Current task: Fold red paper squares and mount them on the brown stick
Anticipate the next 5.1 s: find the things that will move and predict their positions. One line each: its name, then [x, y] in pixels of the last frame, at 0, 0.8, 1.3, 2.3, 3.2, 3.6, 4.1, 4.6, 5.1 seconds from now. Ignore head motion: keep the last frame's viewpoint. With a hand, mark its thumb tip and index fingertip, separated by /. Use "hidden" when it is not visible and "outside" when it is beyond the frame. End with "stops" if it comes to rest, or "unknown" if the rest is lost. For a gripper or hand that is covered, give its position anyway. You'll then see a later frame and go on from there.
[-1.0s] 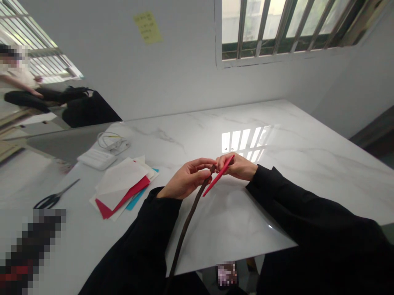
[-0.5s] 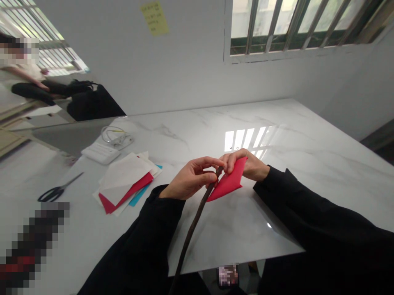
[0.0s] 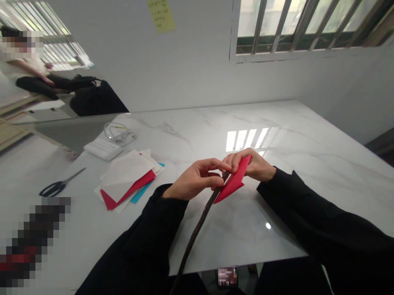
folded red paper square: [233, 180] [233, 179] [232, 178] [224, 168] [213, 128] [209, 132] [212, 134] [212, 134] [225, 139]
brown stick: [196, 231] [199, 233] [200, 235] [211, 232] [224, 194] [222, 192] [224, 193] [224, 193] [206, 195]
small metal pin: hidden hidden hidden hidden [213, 127] [210, 131] [212, 133] [212, 134] [226, 139]
left hand: [225, 183]/[230, 171] [225, 182]/[229, 171] [227, 183]/[227, 174] [222, 170]/[224, 161] [207, 151]/[208, 147] [215, 158]/[215, 153] [218, 160]/[218, 156] [218, 160]/[218, 155] [218, 162]/[220, 158]
right hand: [234, 177]/[234, 173] [233, 176]/[233, 172] [233, 177]/[233, 172] [225, 170]/[218, 161] [213, 167]/[213, 175] [222, 150]/[221, 156] [237, 135]/[228, 146] [237, 135]/[226, 148] [243, 132]/[238, 131]

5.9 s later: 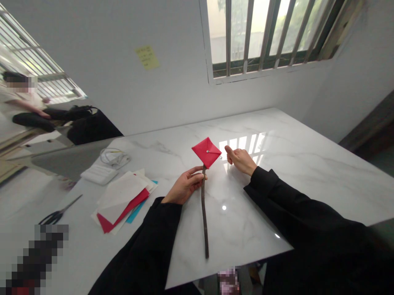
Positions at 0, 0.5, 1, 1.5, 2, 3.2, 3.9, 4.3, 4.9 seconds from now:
folded red paper square: [207, 152] [208, 152] [209, 151] [207, 151] [211, 152] [186, 147] [189, 162] [191, 161] [205, 169]
brown stick: [204, 208] [204, 208] [203, 206] [203, 207] [201, 207] [215, 185] [221, 206] [221, 205] [230, 227]
small metal pin: [207, 152] [209, 151] [209, 150] [208, 151] [212, 152] [186, 147] [189, 162] [191, 161] [205, 168]
left hand: [205, 175]/[206, 169] [206, 175]/[205, 170] [206, 175]/[205, 170] [206, 174]/[205, 169] [207, 175]/[206, 170] [199, 168]/[198, 164] [188, 164]/[186, 164] [190, 164]/[188, 160] [203, 169]/[205, 167]
right hand: [226, 145]/[228, 164] [225, 145]/[224, 158] [223, 146]/[225, 159] [224, 145]/[222, 146] [226, 144]/[232, 163] [206, 175]/[207, 188] [210, 210]/[220, 213] [208, 200]/[212, 207] [209, 165]/[208, 168]

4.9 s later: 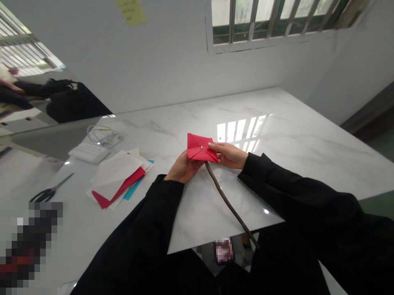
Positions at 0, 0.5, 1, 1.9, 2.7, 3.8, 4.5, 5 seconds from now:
folded red paper square: [201, 148] [203, 149] [203, 150] [210, 140] stops
brown stick: [227, 202] [225, 205] [224, 207] [212, 200] stops
small metal pin: [202, 147] [204, 149] [204, 149] [211, 140] stops
left hand: [200, 148]/[202, 147] [202, 150]/[204, 148] [202, 150]/[206, 148] [197, 151]/[196, 148] [217, 140]/[213, 135] [214, 140]/[211, 135] stops
right hand: [206, 144]/[204, 148] [206, 150]/[205, 149] [206, 150]/[204, 149] [213, 141]/[213, 138] [216, 139]/[215, 136] [215, 141]/[215, 137] [215, 143]/[214, 140] [215, 143]/[214, 142]

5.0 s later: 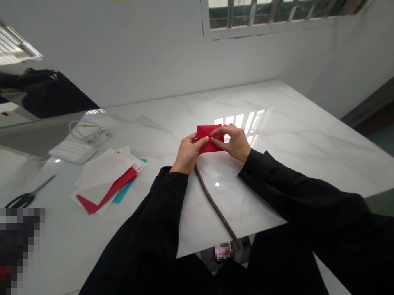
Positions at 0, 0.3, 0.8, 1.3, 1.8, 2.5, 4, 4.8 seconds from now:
folded red paper square: [210, 138] [210, 139] [211, 139] [204, 137] [201, 136] [208, 130] [205, 137] [194, 144]
small metal pin: [211, 138] [211, 139] [212, 138] [230, 127] hidden hidden hidden hidden
left hand: [211, 138]/[210, 133] [211, 139]/[209, 133] [212, 139]/[210, 134] [203, 135]/[198, 131] [203, 136]/[195, 129] [202, 131]/[204, 135] [193, 130]/[194, 133] [176, 130]/[181, 135]
right hand: [213, 140]/[211, 139] [213, 142]/[212, 140] [213, 140]/[213, 140] [232, 127]/[232, 126] [218, 129]/[218, 122] [214, 139]/[217, 114] [217, 123]/[213, 129] [206, 136]/[206, 144]

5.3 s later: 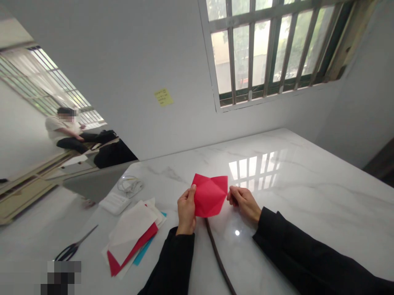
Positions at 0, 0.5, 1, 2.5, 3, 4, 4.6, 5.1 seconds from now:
folded red paper square: [210, 195] [66, 211] [137, 221] [257, 160] [266, 167] hidden [272, 168] [264, 161]
stack of colored paper sheets: [134, 235] [134, 235] [134, 235] [253, 167] [262, 173] [267, 176] stops
left hand: [196, 185]/[197, 191] [97, 226]/[80, 226] [152, 236]/[148, 218] [202, 192]/[200, 177] [202, 196]/[203, 194] [221, 190]/[222, 192] [219, 193]/[221, 197] [220, 195]/[220, 196]
right hand: [230, 185]/[230, 201] [228, 189]/[228, 200] [228, 190]/[228, 201] [259, 163]/[262, 157] [273, 165]/[272, 153] unknown

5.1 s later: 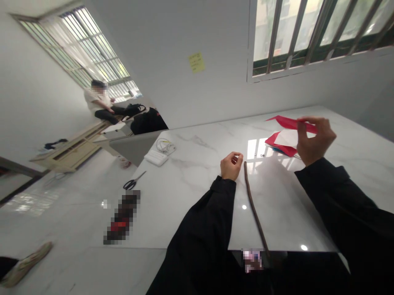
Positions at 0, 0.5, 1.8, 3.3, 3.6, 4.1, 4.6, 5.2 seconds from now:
folded red paper square: [294, 125] [253, 160] [245, 150] [233, 150] [235, 149] [241, 150] [242, 146] [246, 149]
left hand: [244, 155]/[243, 157] [247, 153]/[243, 151] [234, 155]/[235, 147] [232, 156]/[228, 152] [233, 156]/[228, 152] [239, 158]/[235, 152] [239, 153]/[234, 145] [239, 152]/[231, 142]
right hand: [301, 124]/[299, 123] [259, 151]/[261, 148] [252, 156]/[250, 153] [254, 152]/[247, 155] [250, 170]/[243, 161] [251, 165]/[247, 163] [258, 161]/[251, 157] [250, 156]/[249, 158]

